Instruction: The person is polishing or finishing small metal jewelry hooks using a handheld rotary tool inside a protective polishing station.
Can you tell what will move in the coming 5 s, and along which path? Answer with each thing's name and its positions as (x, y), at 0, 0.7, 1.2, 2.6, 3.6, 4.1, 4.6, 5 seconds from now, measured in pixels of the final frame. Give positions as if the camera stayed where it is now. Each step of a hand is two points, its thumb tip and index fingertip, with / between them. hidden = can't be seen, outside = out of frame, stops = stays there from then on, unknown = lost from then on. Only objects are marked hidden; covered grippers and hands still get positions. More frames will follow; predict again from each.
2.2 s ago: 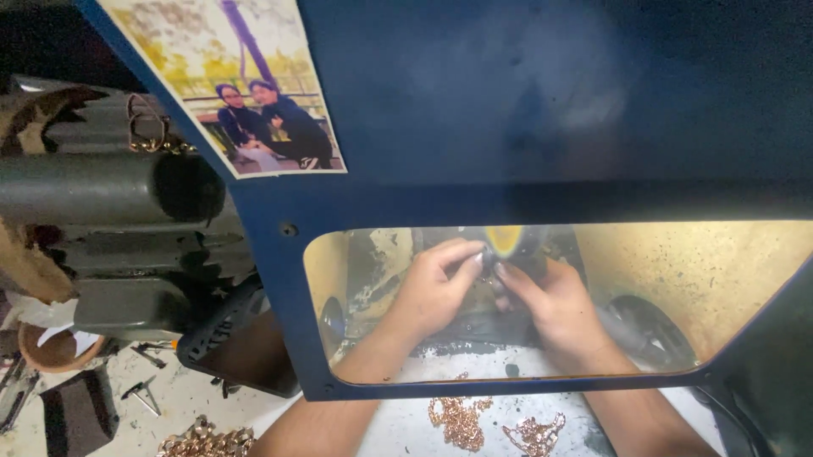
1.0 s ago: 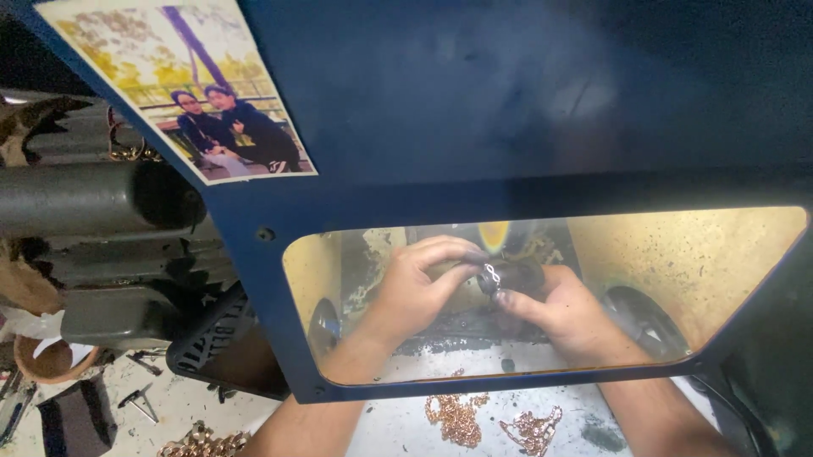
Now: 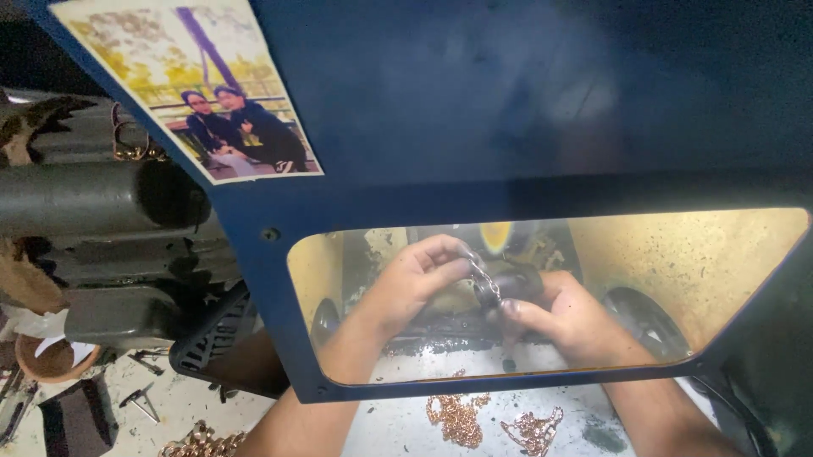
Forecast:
black cylindrical polishing holder: (512, 287) (521, 261) (518, 279) (513, 283) (513, 257) (540, 254) (551, 243) (553, 242)
short metal link chain: (483, 273) (494, 259) (496, 276) (491, 280) (483, 255) (513, 261) (526, 248) (529, 239)
small dark polishing compound lump: (509, 366) (509, 366) (509, 366) (509, 366) (509, 366) (513, 357) (496, 272) (481, 251)
left hand: (474, 262)/(478, 255) (474, 256)/(484, 247) (480, 282)/(488, 265) (479, 265)/(484, 255) (470, 248)/(478, 237) (511, 385)/(514, 371) (501, 285)/(494, 259) (488, 255)/(481, 240)
right hand: (493, 305)/(485, 321) (497, 263)/(502, 302) (511, 296)/(512, 317) (495, 287)/(488, 303) (490, 256)/(491, 286) (521, 265)/(523, 281) (529, 251)/(518, 264) (533, 246)/(514, 251)

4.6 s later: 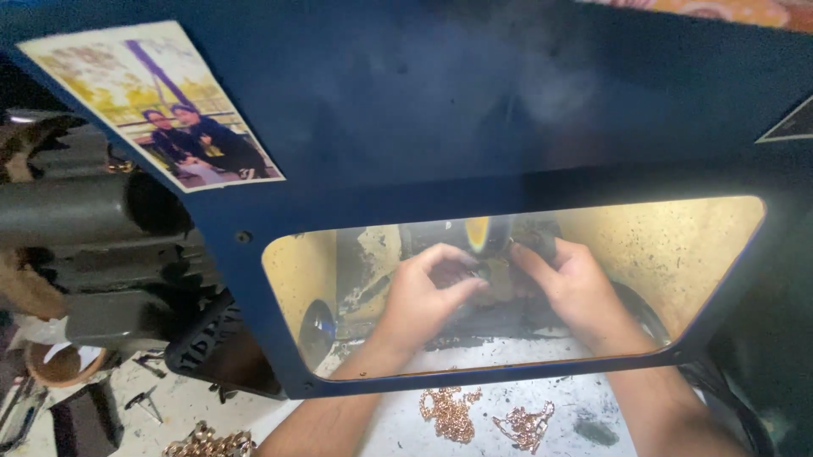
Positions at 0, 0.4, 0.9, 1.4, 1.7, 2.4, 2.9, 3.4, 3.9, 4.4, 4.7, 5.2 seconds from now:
black cylindrical polishing holder: (533, 241) (535, 239) (535, 237) (533, 237) (533, 237) (504, 271) (502, 269) (501, 260) (502, 277) (491, 282) (493, 281) (501, 273)
short metal link chain: (509, 246) (511, 238) (512, 236) (510, 239) (512, 240) (484, 270) (480, 263) (473, 257) (483, 275) (472, 275) (477, 278) (480, 275)
small dark polishing compound lump: (481, 272) (469, 251) (471, 254) (464, 250) (470, 264) (513, 352) stops
left hand: (485, 284)/(478, 258) (473, 255)/(467, 241) (474, 260)/(470, 242) (479, 261)/(452, 243) (475, 273)/(455, 251) (463, 257)/(475, 250) (471, 251)/(478, 247) (463, 243)/(471, 240) (467, 267)/(478, 254) (465, 265)/(463, 251) (473, 274)/(472, 258) (465, 262)/(471, 251)
right hand: (513, 250)/(503, 263) (515, 244)/(499, 251) (512, 239)/(494, 243) (511, 241)/(496, 244) (509, 238)/(492, 248) (489, 277)/(485, 300) (484, 271)/(484, 299) (483, 257)/(484, 286) (492, 293)/(492, 311) (489, 278)/(481, 311) (479, 280)/(480, 321) (468, 288)/(466, 297)

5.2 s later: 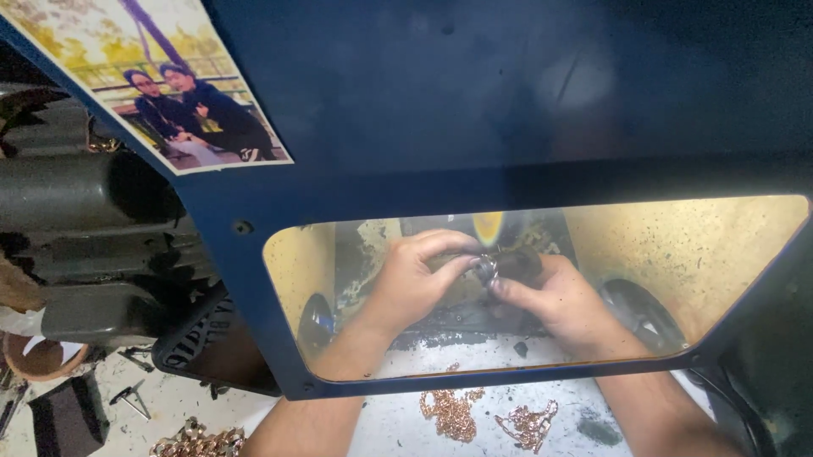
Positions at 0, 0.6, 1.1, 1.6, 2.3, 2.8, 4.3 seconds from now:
black cylindrical polishing holder: (512, 268) (515, 251) (513, 271) (510, 268) (507, 260) (513, 266) (508, 248)
short metal link chain: (490, 269) (483, 250) (493, 271) (489, 264) (489, 256) (483, 262) (478, 243)
left hand: (475, 255)/(482, 244) (469, 248)/(477, 234) (475, 264)/(484, 246) (478, 252)/(486, 245) (470, 245)/(479, 234) (475, 260)/(473, 256) (464, 230)/(470, 222)
right hand: (478, 282)/(474, 291) (483, 251)/(493, 287) (488, 293)/(491, 305) (494, 282)/(489, 302) (494, 272)/(498, 300) (482, 273)/(489, 273) (489, 246)/(485, 280)

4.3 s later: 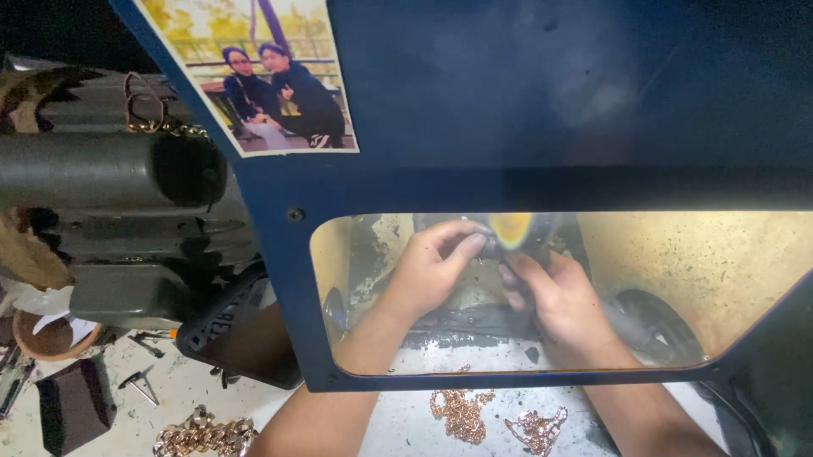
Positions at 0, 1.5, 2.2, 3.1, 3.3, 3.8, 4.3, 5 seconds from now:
black cylindrical polishing holder: (527, 253) (527, 259) (525, 280) (519, 281) (520, 283) (535, 270) (530, 255) (539, 262)
short metal link chain: (498, 246) (497, 248) (508, 270) (503, 281) (504, 280) (510, 266) (499, 251) (515, 259)
left hand: (486, 233)/(491, 225) (489, 242)/(506, 244) (495, 258)/(506, 275) (490, 263)/(493, 259) (498, 269)/(499, 253) (501, 254)/(505, 243) (490, 241)/(495, 229) (498, 248)/(506, 238)
right hand: (508, 250)/(503, 284) (506, 254)/(502, 275) (513, 288)/(493, 293) (523, 275)/(498, 288) (502, 278)/(504, 324) (511, 287)/(513, 303) (497, 258)/(509, 291) (513, 272)/(517, 300)

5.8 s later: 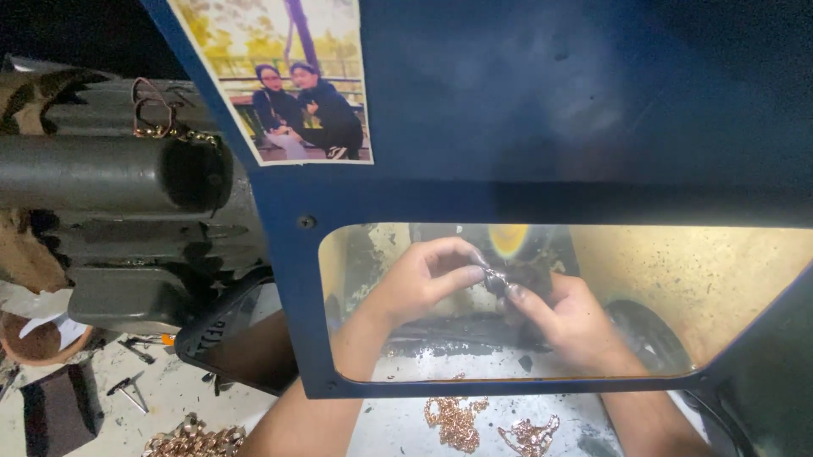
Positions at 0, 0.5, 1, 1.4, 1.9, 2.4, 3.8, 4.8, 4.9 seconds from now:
short metal link chain: (498, 275) (493, 277) (499, 281) (495, 258) (503, 277) (502, 264) (500, 290) (501, 280) (502, 276)
left hand: (485, 269)/(486, 261) (482, 270)/(484, 273) (487, 263)/(491, 256) (485, 246)/(490, 238) (495, 267)/(502, 259) (492, 255)/(500, 252) (490, 283)/(492, 281) (493, 269)/(498, 259) (492, 266)/(501, 258)
right hand: (511, 289)/(504, 309) (491, 283)/(494, 290) (503, 289)/(498, 308) (506, 264)/(497, 294) (506, 285)/(505, 320) (511, 278)/(508, 311) (511, 301)/(496, 301) (494, 292)/(490, 319) (502, 290)/(494, 316)

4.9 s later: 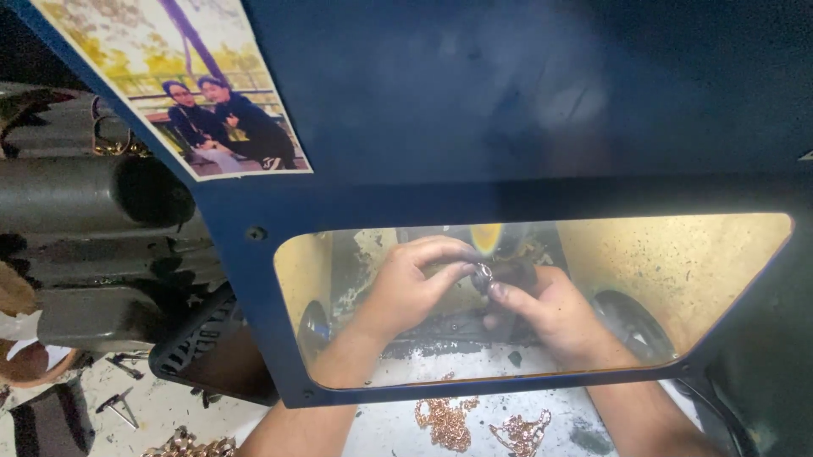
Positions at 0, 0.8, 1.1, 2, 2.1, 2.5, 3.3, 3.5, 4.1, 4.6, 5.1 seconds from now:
black cylindrical polishing holder: (507, 277) (511, 282) (512, 265) (514, 287) (529, 323) (581, 425) (470, 413) (505, 396) (528, 340) (544, 343) (549, 274)
short metal link chain: (485, 273) (486, 278) (484, 262) (491, 284) (498, 323) (515, 408) hidden hidden hidden hidden hidden
short metal link chain: hidden hidden hidden hidden hidden hidden hidden (467, 417) (492, 385) (495, 379) (493, 294)
left hand: (474, 263)/(482, 255) (476, 268)/(484, 255) (473, 257)/(478, 244) (476, 282)/(485, 264) (488, 324)/(497, 302) (511, 404)/(518, 382) (504, 335)/(512, 319) (500, 330)/(509, 316) (476, 389)/(490, 364) (483, 368)/(476, 356) (490, 296)/(484, 280)
right hand: (486, 287)/(480, 313) (486, 287)/(496, 313) (488, 268)/(499, 300) (493, 295)/(499, 308) (508, 337)/(514, 350) (567, 456)/(550, 418) outside/(481, 427) (477, 422)/(474, 395) (502, 385)/(497, 335) (511, 384)/(512, 337) (495, 312)/(521, 285)

